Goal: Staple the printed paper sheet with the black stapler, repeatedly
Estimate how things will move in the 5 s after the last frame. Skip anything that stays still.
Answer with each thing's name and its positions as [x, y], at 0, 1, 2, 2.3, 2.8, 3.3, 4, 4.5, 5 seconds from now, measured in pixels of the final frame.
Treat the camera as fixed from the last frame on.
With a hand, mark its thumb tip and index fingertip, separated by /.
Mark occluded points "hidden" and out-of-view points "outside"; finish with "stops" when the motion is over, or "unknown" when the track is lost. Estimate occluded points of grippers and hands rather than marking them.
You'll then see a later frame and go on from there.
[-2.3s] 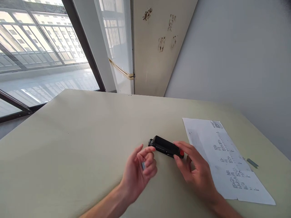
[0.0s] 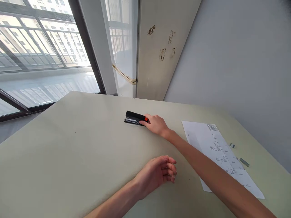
black stapler: [137, 119] [133, 111] stops
printed paper sheet: [216, 154] [216, 154] [216, 154] [216, 154] [216, 154] [216, 154] [192, 148] [154, 166] [137, 164]
long staple strip: [245, 162] [245, 162] [245, 162] [245, 162] [245, 162] [245, 162] [209, 152] [173, 163] [153, 159]
left hand: [169, 157]/[175, 164] [164, 148]/[171, 156] [162, 148]/[170, 155] [161, 148]/[170, 156] [162, 148]/[169, 156] [163, 148]/[170, 156] [166, 151]/[171, 159] [146, 141]/[148, 137] [137, 141]/[135, 132]
right hand: [140, 122]/[144, 123] [173, 155]/[167, 154] [172, 154]/[166, 155] [172, 154]/[166, 154] [230, 163]/[225, 156] [262, 172]/[259, 167] [207, 158]/[205, 150] [173, 172]/[169, 161] [177, 149]/[173, 151]

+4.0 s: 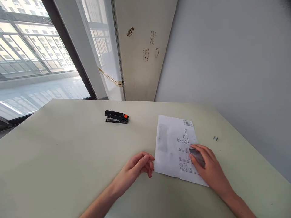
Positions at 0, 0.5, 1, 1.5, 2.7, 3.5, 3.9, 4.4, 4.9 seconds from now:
black stapler: [117, 117] [117, 117] [117, 117] [117, 117] [117, 117] [117, 117] [117, 117] [120, 116] [162, 134]
printed paper sheet: [178, 148] [139, 172] [121, 172] [117, 168] [115, 165] stops
long staple strip: [193, 150] [155, 167] [134, 166] stops
left hand: [148, 155]/[154, 163] [131, 147]/[133, 143] [122, 148]/[121, 138] [107, 123]/[105, 125] [108, 125]/[107, 126] [106, 124]/[106, 125] [113, 119]/[110, 110] [121, 118]/[119, 115] [161, 136]/[158, 131]
right hand: [192, 156]/[191, 148] [159, 175]/[154, 165] [161, 151]/[159, 153] [161, 152]/[159, 156] [160, 154]/[158, 159] [160, 155]/[158, 159] [160, 155]/[158, 159] [161, 156]/[158, 159] [177, 135]/[174, 136]

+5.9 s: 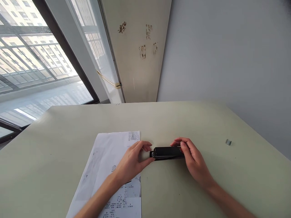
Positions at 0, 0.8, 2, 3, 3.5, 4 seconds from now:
long staple strip: [126, 183] [126, 183] [126, 183] [126, 183] [124, 183] [136, 175]
left hand: [153, 159]/[152, 148] [152, 159]/[152, 152] [155, 161]/[154, 157] [133, 176]/[130, 166] [124, 187]/[128, 185] [132, 179]/[138, 172]
right hand: [182, 141]/[175, 142] [182, 142]/[175, 142] [168, 159]/[166, 151] [172, 154]/[172, 148] stops

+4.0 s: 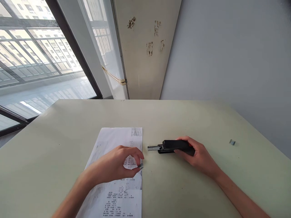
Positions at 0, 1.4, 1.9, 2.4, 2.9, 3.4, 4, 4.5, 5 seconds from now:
black stapler: [176, 147] [176, 147] [177, 147] [177, 154] [172, 164] [171, 167] [170, 164] [174, 156] [179, 150]
printed paper sheet: [115, 170] [115, 170] [115, 170] [115, 170] [115, 170] [115, 170] [116, 178] [121, 187] [127, 191]
long staple strip: [140, 167] [153, 148] [153, 148] [158, 163] hidden hidden hidden hidden hidden
left hand: [136, 170]/[143, 164] [150, 150]/[153, 149] [151, 152]/[152, 146] [157, 165]/[156, 165] [162, 173]/[158, 162] [161, 175]/[156, 162] [119, 132]/[117, 129] [124, 135]/[123, 135] [133, 138]/[132, 139]
right hand: [175, 150]/[175, 144] [176, 150]/[176, 145] [176, 150]/[176, 144] [176, 157]/[176, 150] [170, 168]/[171, 160] [168, 171]/[171, 163] [167, 168]/[169, 161] [173, 159]/[174, 153] [175, 153]/[177, 147]

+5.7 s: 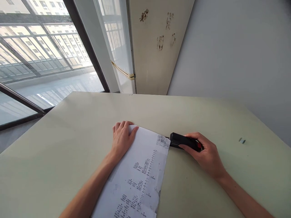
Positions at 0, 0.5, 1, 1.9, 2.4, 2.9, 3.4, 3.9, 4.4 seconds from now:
black stapler: [185, 142] [185, 141] [186, 140] [184, 143] [186, 144] [189, 143] [191, 147] [188, 144] [186, 144]
printed paper sheet: [135, 171] [133, 169] [131, 168] [139, 170] [156, 178] stops
left hand: [137, 127]/[135, 127] [134, 126]/[132, 128] [132, 124]/[129, 126] [136, 125]/[135, 125] [138, 134]/[144, 134] [139, 139]/[142, 135] [142, 142]/[146, 138] [145, 144]/[150, 140] [146, 144]/[150, 141]
right hand: [181, 143]/[184, 140] [181, 142]/[184, 139] [183, 141]/[186, 138] [180, 146]/[183, 141] [181, 147]/[183, 141] [186, 146]/[188, 142] [189, 150]/[191, 146] [186, 146]/[187, 142] [184, 133]/[181, 131]

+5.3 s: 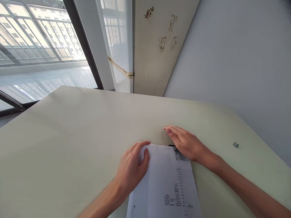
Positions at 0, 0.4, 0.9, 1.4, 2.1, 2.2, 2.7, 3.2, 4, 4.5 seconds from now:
black stapler: [184, 151] [185, 152] [195, 149] [197, 147] [183, 147] [183, 147] [183, 147] [180, 146] [177, 143] [156, 142]
printed paper sheet: [164, 187] [164, 186] [163, 183] [163, 179] [154, 171] [149, 167] [139, 159] [187, 162] [213, 173] [212, 158]
left hand: [147, 150]/[151, 145] [146, 149]/[151, 145] [146, 149]/[151, 145] [146, 149]/[151, 145] [137, 140]/[142, 137] [133, 136]/[137, 133] [119, 125]/[116, 120] [143, 124]/[145, 117] [173, 143]/[173, 137] [149, 143]/[149, 136]
right hand: [168, 130]/[164, 136] [167, 131]/[162, 132] [164, 132]/[162, 129] [161, 134]/[160, 126] [181, 132]/[172, 128] [187, 137]/[179, 132] [193, 157]/[185, 149] [233, 154]/[224, 149] [211, 163]/[210, 147] [205, 139]/[200, 130]

